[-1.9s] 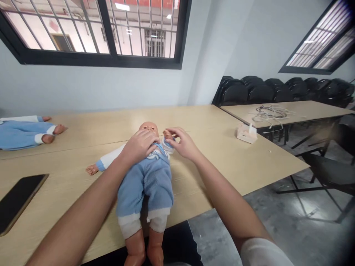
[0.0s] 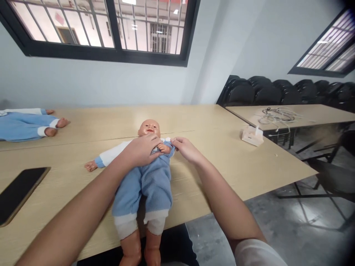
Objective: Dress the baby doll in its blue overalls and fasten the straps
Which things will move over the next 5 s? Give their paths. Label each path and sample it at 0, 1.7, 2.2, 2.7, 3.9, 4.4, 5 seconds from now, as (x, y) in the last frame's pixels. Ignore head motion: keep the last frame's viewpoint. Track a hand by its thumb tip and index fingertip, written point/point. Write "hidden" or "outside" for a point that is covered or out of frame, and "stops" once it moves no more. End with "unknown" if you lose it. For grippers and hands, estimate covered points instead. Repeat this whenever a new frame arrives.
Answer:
baby doll in blue overalls: (145, 171) (144, 175) (140, 170) (141, 170) (148, 168) (150, 165) (146, 172)
left hand: (162, 153)/(159, 148) (159, 162)/(160, 164) (148, 132)/(150, 126) (159, 143)/(163, 138) (174, 152)/(175, 130) (144, 163)/(144, 156) (123, 219)/(122, 216)

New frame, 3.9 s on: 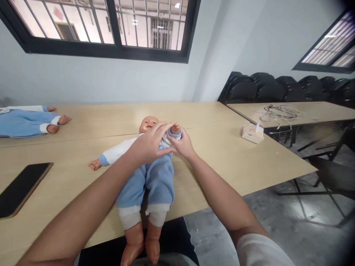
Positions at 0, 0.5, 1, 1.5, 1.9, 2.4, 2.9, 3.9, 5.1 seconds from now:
baby doll in blue overalls: (148, 164) (149, 167) (133, 184) (128, 191) (129, 194) (137, 184) (129, 196) (135, 183) (146, 168)
left hand: (174, 148)/(175, 126) (143, 159)/(144, 152) (124, 213)/(123, 210) (123, 227)/(125, 229) (124, 215)/(126, 214) (120, 232)/(123, 232) (142, 254)/(146, 240) (158, 227)/(161, 224) (140, 206)/(143, 203)
right hand: (167, 136)/(171, 127) (184, 130)/(189, 128) (152, 217)/(146, 201) (141, 246)/(134, 233) (142, 256)/(137, 240) (137, 246)/(132, 241) (165, 236)/(156, 225) (172, 202)/(170, 200) unknown

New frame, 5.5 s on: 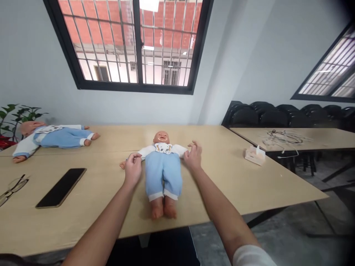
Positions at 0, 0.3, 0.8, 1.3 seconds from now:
baby doll in blue overalls: (163, 166) (162, 164) (164, 159) (164, 159)
right hand: (188, 151)/(188, 146) (208, 151)/(211, 147) (210, 151)/(212, 149) (205, 151)/(203, 152)

